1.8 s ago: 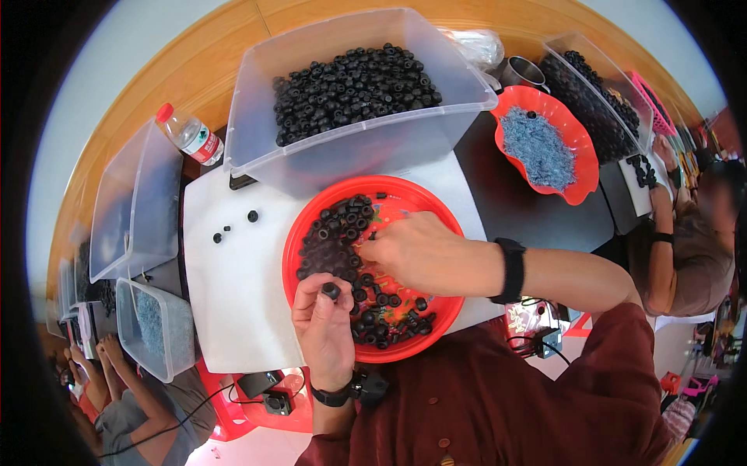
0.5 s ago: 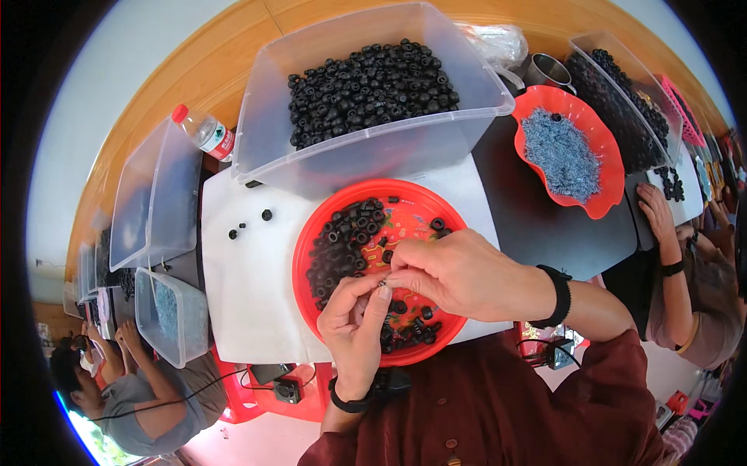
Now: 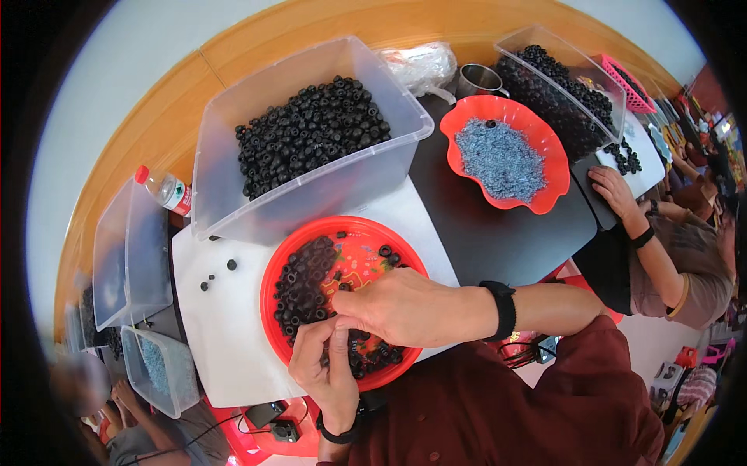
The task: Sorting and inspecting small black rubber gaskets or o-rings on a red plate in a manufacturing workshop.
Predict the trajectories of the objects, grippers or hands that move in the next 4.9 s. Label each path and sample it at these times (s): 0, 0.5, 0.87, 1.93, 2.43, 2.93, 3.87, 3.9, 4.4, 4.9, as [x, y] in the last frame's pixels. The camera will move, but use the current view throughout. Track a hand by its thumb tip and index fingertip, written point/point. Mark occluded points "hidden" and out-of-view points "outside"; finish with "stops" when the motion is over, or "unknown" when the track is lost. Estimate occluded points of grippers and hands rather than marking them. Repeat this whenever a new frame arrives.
black rubber ring: [342, 320] [340, 325] [346, 321] [369, 332] [373, 320] [368, 328] [352, 309] [351, 309] [345, 308] [351, 311]
small black rubber insert: [345, 312] [348, 313] [351, 314] hidden hidden [359, 313] [353, 290] [354, 291] [350, 307] [351, 306]
left hand: [340, 326]/[339, 322] [327, 318]/[335, 307] [351, 330]/[336, 310] [347, 317]/[362, 307] [355, 322]/[374, 314] [350, 318]/[365, 300] [339, 311]/[344, 291] [338, 311]/[342, 290] [333, 315]/[337, 294] [339, 314]/[341, 298]
right hand: [348, 325]/[363, 311] [372, 309]/[367, 300] [377, 321]/[355, 305] [366, 302]/[311, 278] [365, 340]/[310, 277] [379, 315]/[361, 304] [366, 300]/[346, 285] [368, 299]/[349, 285] [367, 309]/[349, 294] [370, 308]/[349, 296]

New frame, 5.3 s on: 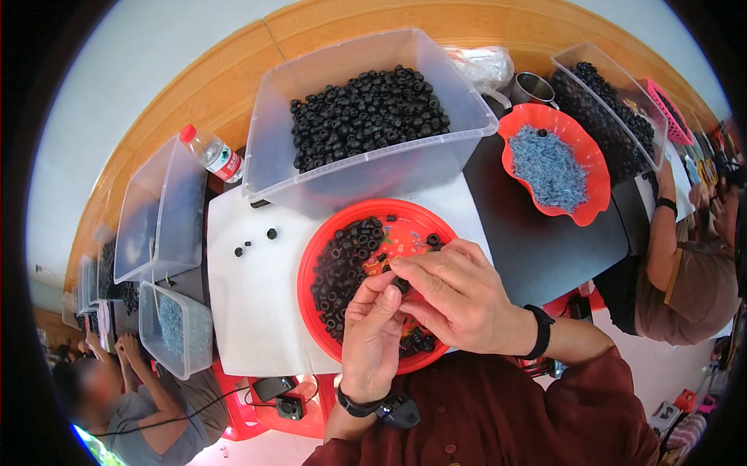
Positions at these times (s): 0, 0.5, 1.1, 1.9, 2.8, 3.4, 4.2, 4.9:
black rubber ring: [400, 285] [412, 288] [412, 291] [420, 303] [420, 303] [424, 300] [418, 312] [423, 310]
left hand: [389, 288]/[392, 268] [402, 287]/[411, 269] [398, 293]/[410, 273] [411, 305]/[415, 284] [414, 308]/[420, 293] [416, 302]/[419, 282] [420, 319]/[422, 300] [423, 318]/[423, 295]
right hand: [414, 303]/[400, 267] [420, 298]/[415, 262] [424, 297]/[411, 265] [423, 307]/[417, 276] [424, 313]/[416, 282] [428, 307]/[421, 279] [430, 277]/[442, 328] [426, 286]/[457, 321]

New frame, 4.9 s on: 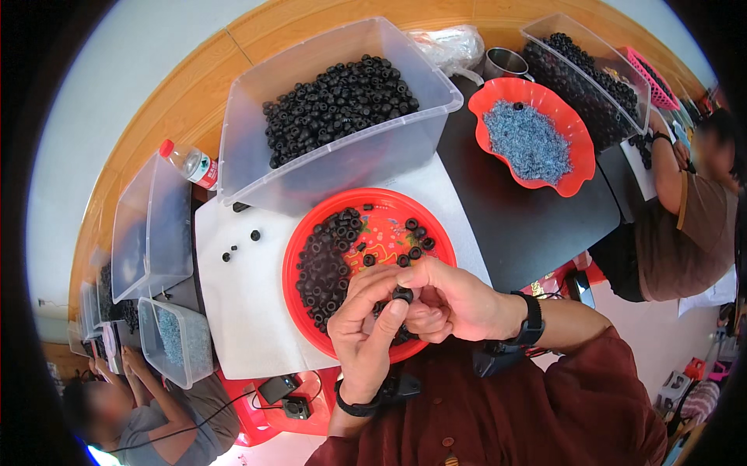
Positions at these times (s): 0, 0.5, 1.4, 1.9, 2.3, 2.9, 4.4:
left hand: [403, 304]/[401, 280] [416, 304]/[412, 285] [383, 293]/[399, 277] [390, 292]/[403, 279] [403, 298]/[378, 267] [411, 293]/[410, 282] [398, 292]/[399, 285]
right hand: [402, 271]/[439, 305] [407, 275]/[437, 305] [421, 290]/[426, 293] [412, 287]/[398, 276] [406, 282]/[417, 270] [405, 290]/[421, 277] [405, 288]/[413, 268]

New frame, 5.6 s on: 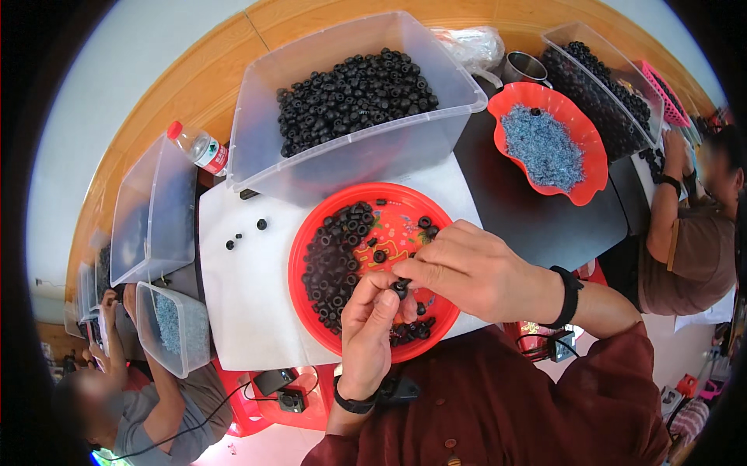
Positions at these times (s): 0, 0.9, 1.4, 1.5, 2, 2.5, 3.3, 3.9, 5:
black rubber ring: [399, 290] [404, 286] [403, 284] [401, 284] [400, 279] [407, 274] [372, 255] [352, 146] [350, 134]
left hand: [385, 291]/[402, 280] [396, 288]/[406, 275] [393, 288]/[404, 269] [390, 289]/[403, 269] [387, 280]/[404, 266] [389, 273]/[409, 254] [338, 246]/[367, 213] [351, 154]/[353, 138] [341, 142]/[353, 127]
right hand: [431, 292]/[411, 266] [438, 292]/[412, 271] [438, 286]/[412, 271] [442, 283]/[417, 267] [432, 281]/[403, 267] [417, 281]/[399, 255] [378, 266]/[355, 218] [359, 161]/[336, 119] [354, 152]/[341, 105]

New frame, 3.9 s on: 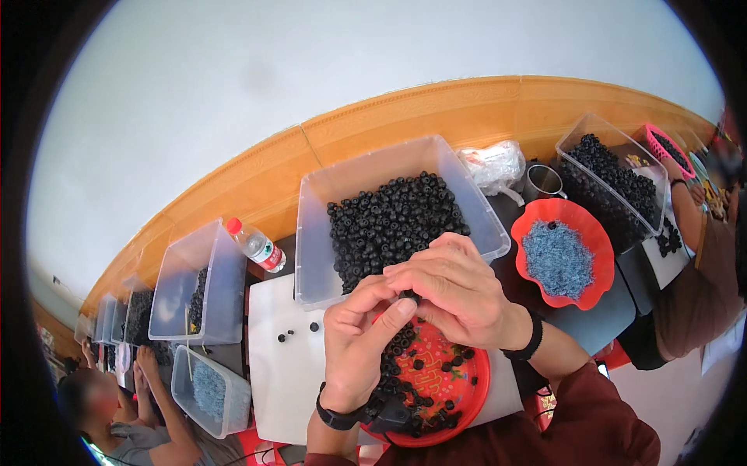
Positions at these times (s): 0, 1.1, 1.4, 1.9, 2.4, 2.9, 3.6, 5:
black rubber ring: [409, 299] [405, 284] [407, 289] [405, 289] [407, 287] [401, 291] [415, 298] hidden
left hand: [408, 306]/[410, 294] [398, 290]/[407, 276] [404, 290]/[414, 280] [399, 289]/[409, 272] [399, 286]/[404, 266] [396, 295]/[399, 277] [421, 304]/[420, 284] [412, 299]/[408, 286]
right hand: [412, 307]/[399, 282] [407, 297]/[401, 266] [411, 298]/[401, 269] [407, 300]/[400, 270] [411, 291]/[400, 264] [430, 264]/[427, 301] [419, 283]/[443, 319] [409, 279]/[420, 310]

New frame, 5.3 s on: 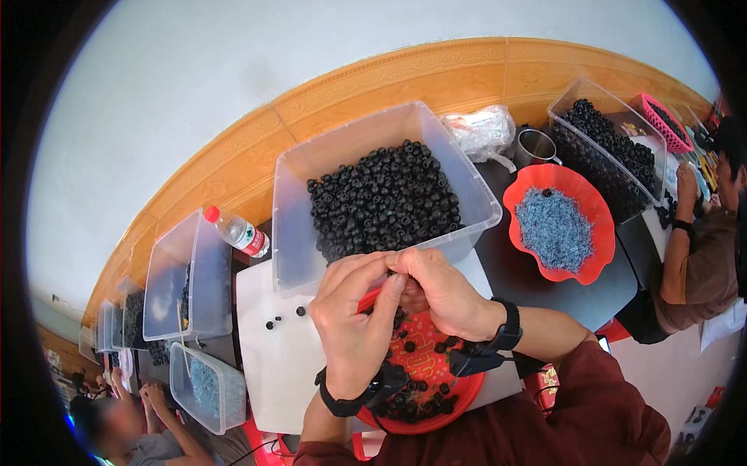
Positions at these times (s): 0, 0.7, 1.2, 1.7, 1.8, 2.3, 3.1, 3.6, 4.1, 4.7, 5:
black rubber ring: hidden [382, 261] [387, 262] [416, 296] [429, 316] [439, 379] stops
small black rubber insert: hidden [377, 247] [384, 252] [422, 286] [435, 308] [448, 375] [445, 377] [447, 367] stops
left hand: [396, 276]/[390, 263] [369, 263]/[383, 244] [373, 266]/[389, 244] [412, 299]/[409, 283] [424, 321]/[418, 304] [438, 378]/[433, 352] [435, 382]/[429, 359] [433, 379]/[435, 362] [435, 380]/[433, 357] stops
right hand: [394, 251]/[391, 287] [401, 250]/[415, 269] [396, 276]/[388, 240] [437, 289]/[432, 273] [449, 311]/[445, 295] [455, 379]/[454, 367] [452, 380]/[452, 367] [457, 370]/[455, 360] stops

